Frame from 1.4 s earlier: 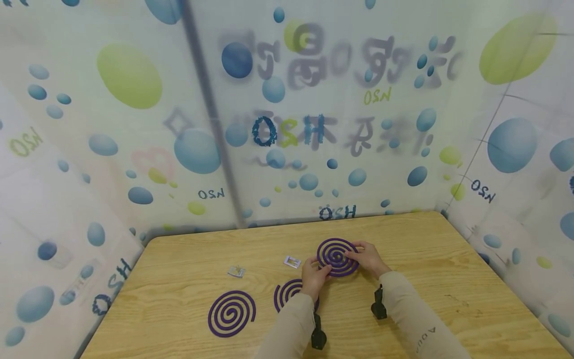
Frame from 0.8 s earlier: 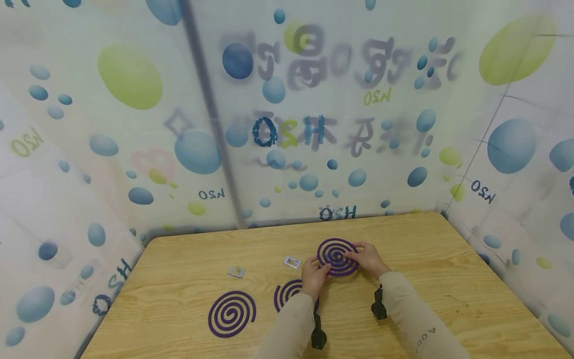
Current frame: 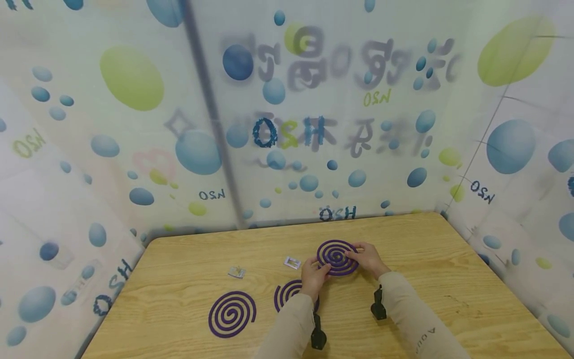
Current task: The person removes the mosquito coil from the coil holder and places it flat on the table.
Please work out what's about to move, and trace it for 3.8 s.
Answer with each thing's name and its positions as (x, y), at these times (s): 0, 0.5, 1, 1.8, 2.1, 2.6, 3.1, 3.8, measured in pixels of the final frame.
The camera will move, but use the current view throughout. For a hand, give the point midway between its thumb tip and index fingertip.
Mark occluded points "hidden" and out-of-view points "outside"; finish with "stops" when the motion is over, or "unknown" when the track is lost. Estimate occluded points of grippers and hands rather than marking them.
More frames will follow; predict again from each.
purple spiral mosquito coil: (337, 257) (338, 256) (343, 258) (353, 279) (353, 285) (355, 291) (355, 293) (357, 297)
left hand: (322, 261) (321, 262) (321, 260) (326, 276) (327, 279) (329, 285) (329, 288) (330, 291)
right hand: (343, 250) (345, 248) (347, 248) (354, 265) (354, 269) (358, 273) (361, 277) (363, 280)

